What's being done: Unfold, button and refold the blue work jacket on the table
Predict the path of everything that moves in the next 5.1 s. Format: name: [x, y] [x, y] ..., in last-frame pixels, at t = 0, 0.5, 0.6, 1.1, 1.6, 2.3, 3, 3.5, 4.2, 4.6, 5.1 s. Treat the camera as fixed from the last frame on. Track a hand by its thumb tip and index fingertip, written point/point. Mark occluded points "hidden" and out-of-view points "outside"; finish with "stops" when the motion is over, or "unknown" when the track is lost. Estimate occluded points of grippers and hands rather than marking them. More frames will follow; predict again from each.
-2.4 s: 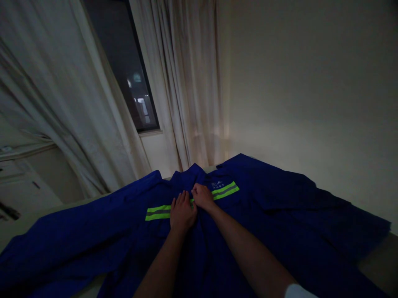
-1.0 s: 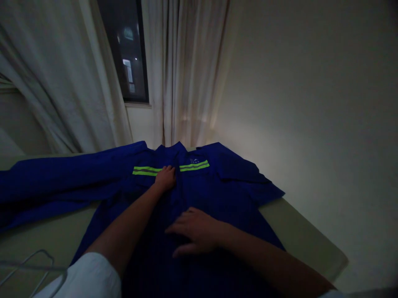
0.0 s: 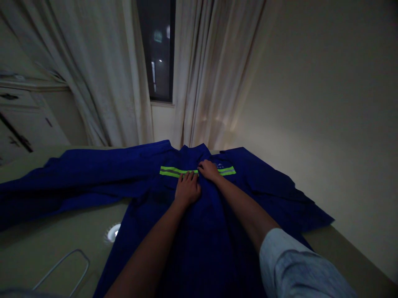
blue work jacket with reflective stripes: [202, 211] [202, 213] [202, 213] [203, 208] [202, 210] [219, 238] [230, 297] outside outside outside outside
left hand: [198, 184]/[198, 175] [198, 183]/[197, 173] [198, 183]/[198, 172] [198, 179]/[198, 170] [198, 178]/[198, 170] [212, 217]/[212, 206] outside outside outside outside outside
right hand: [199, 168]/[200, 167] [202, 173]/[202, 174] [202, 173]/[202, 173] [202, 169]/[201, 169] [213, 197]/[210, 198] outside outside outside outside outside outside

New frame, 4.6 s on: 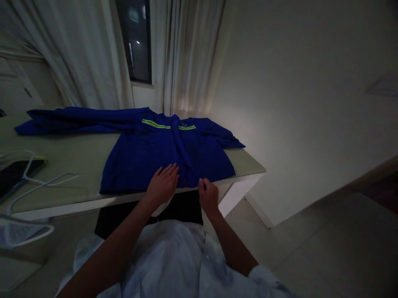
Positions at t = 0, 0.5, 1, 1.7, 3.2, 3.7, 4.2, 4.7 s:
left hand: [177, 176]/[180, 169] [178, 178]/[181, 169] [178, 178]/[181, 169] [180, 181]/[184, 173] [180, 187]/[183, 186] stops
right hand: [198, 180]/[198, 190] [185, 184]/[186, 181] [185, 176]/[186, 176] [187, 182]/[187, 184] [190, 187]/[187, 185] stops

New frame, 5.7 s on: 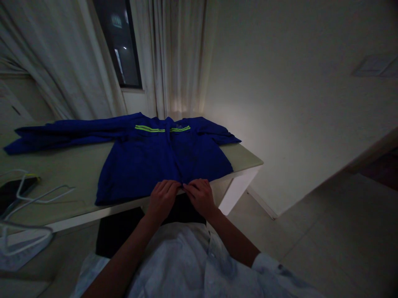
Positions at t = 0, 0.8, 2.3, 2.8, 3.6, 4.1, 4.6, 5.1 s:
left hand: [178, 188]/[181, 187] [177, 191]/[184, 191] [194, 207]/[196, 205] unknown
right hand: [184, 188]/[182, 187] [184, 189]/[182, 186] [185, 183]/[185, 184] [185, 182]/[184, 184] [185, 186]/[184, 186] [184, 181]/[183, 181] [180, 160]/[179, 159] [177, 149]/[177, 148]

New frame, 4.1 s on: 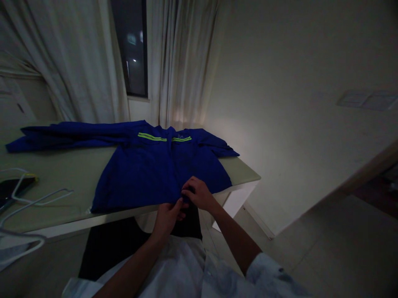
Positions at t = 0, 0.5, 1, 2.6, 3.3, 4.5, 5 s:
left hand: [186, 196]/[185, 205] [186, 197]/[186, 210] [187, 199]/[189, 214] [187, 216]/[188, 218] [181, 204]/[182, 211] [182, 202]/[181, 213] [180, 207]/[185, 223]
right hand: [183, 191]/[183, 191] [180, 169]/[179, 168] [178, 158]/[177, 157] [170, 143]/[169, 138] [190, 204]/[187, 204] [186, 210]/[180, 202] [186, 164]/[184, 160]

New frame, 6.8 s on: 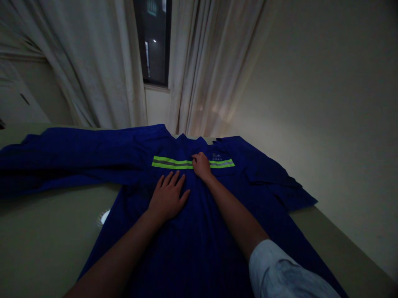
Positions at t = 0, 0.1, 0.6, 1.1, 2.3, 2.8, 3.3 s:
right hand: [194, 159]/[190, 156] [194, 159]/[190, 157] [194, 159]/[190, 157] [198, 157]/[193, 154] [195, 158]/[190, 156] [195, 158]/[190, 156] [196, 142]/[201, 136]

